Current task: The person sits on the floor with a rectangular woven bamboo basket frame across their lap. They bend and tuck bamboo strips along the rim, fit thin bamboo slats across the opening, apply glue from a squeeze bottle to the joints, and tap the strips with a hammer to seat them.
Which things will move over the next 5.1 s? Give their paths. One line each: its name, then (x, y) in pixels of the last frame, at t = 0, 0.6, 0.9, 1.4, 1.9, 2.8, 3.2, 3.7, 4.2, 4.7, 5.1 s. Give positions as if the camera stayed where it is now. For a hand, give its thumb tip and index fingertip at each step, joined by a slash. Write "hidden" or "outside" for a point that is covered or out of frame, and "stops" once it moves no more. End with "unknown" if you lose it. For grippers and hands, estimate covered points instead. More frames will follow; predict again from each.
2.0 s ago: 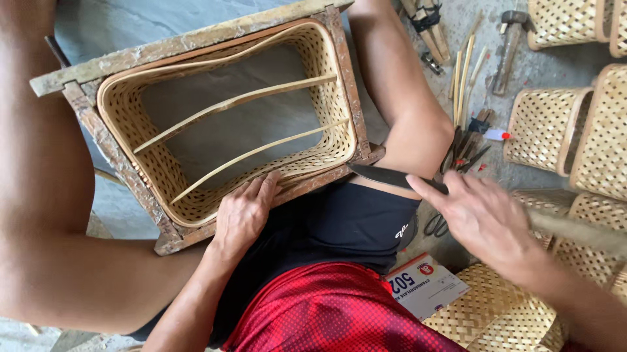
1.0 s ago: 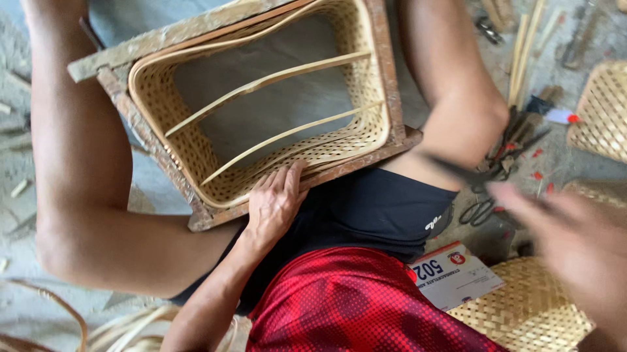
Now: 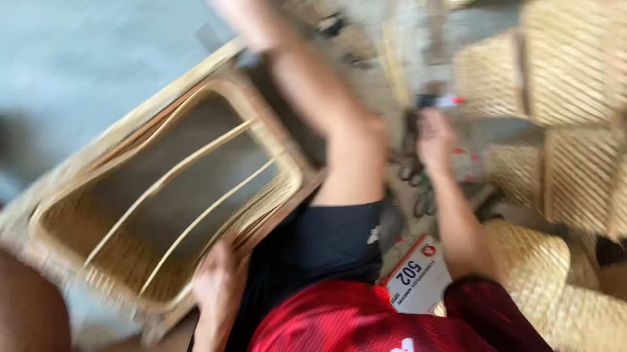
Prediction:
tapered wooden block: hidden hidden (452, 90) (346, 165) (312, 189) (244, 68) (238, 79) (418, 52) hidden hidden hidden
left hand: (247, 255)/(232, 234) (243, 243)/(227, 224) (254, 235)/(234, 211) (252, 225)/(240, 207) (246, 213)/(241, 200) (174, 154)/(131, 128) (131, 116)/(122, 101) (238, 228)/(234, 215) (254, 241)/(237, 224) (252, 245)/(244, 230) (256, 248)/(241, 235)
right hand: (428, 123)/(426, 114) (357, 143)/(354, 123) (435, 106)/(436, 96) (352, 156)/(332, 164) (301, 184)/(288, 185) (242, 87)/(234, 65) (210, 90)/(197, 71) (418, 72)/(426, 67) (314, 190)/(309, 147) (284, 226)/(264, 215) (277, 223)/(261, 215)

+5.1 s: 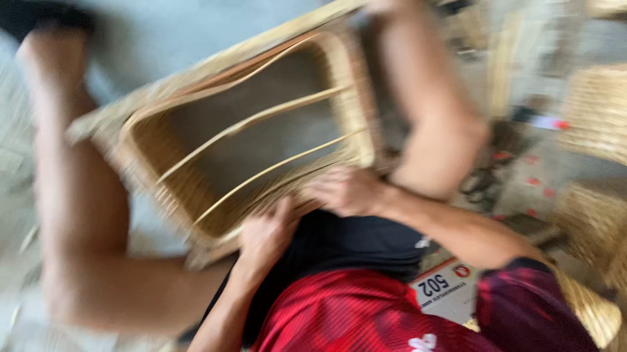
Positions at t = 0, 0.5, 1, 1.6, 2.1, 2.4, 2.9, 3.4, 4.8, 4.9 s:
short bamboo slat: hidden (549, 52) (535, 50) (316, 133) (302, 135) (301, 138) (295, 146) (289, 148) (306, 152) (306, 152)
short bamboo slat: hidden hidden hidden hidden hidden hidden hidden hidden (528, 38) (565, 21)
left hand: (297, 221)/(287, 204) (258, 223)/(256, 199) (279, 225)/(275, 202) (314, 217)/(304, 208) (307, 226)/(293, 199) (250, 84)/(220, 37) (238, 84)/(225, 59) (238, 86)/(222, 58) (273, 68)/(258, 41) (275, 63)/(260, 36)
right hand: (323, 204)/(311, 191) (506, 67)/(510, 55) (549, 39)/(563, 20) (302, 86)/(301, 55) (281, 97)/(277, 75) (279, 102)/(275, 78) (267, 108)/(260, 84) (262, 104)/(256, 84) (521, 38)/(519, 38) (555, 26)/(548, 32)

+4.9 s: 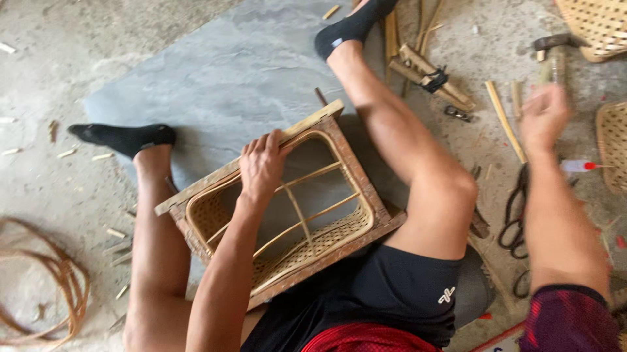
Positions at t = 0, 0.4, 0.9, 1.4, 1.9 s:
short bamboo slat: (545, 83) (357, 127) (327, 185) (328, 203) (341, 213)
left hand: (289, 148)/(277, 131) (287, 145)/(275, 129) (290, 144)/(280, 129) (290, 146)/(282, 128) (334, 180)/(315, 144)
right hand: (540, 87)/(534, 93) (355, 122)/(355, 100) (314, 164)/(311, 142) (308, 173)/(302, 150) (512, 88)/(511, 92)

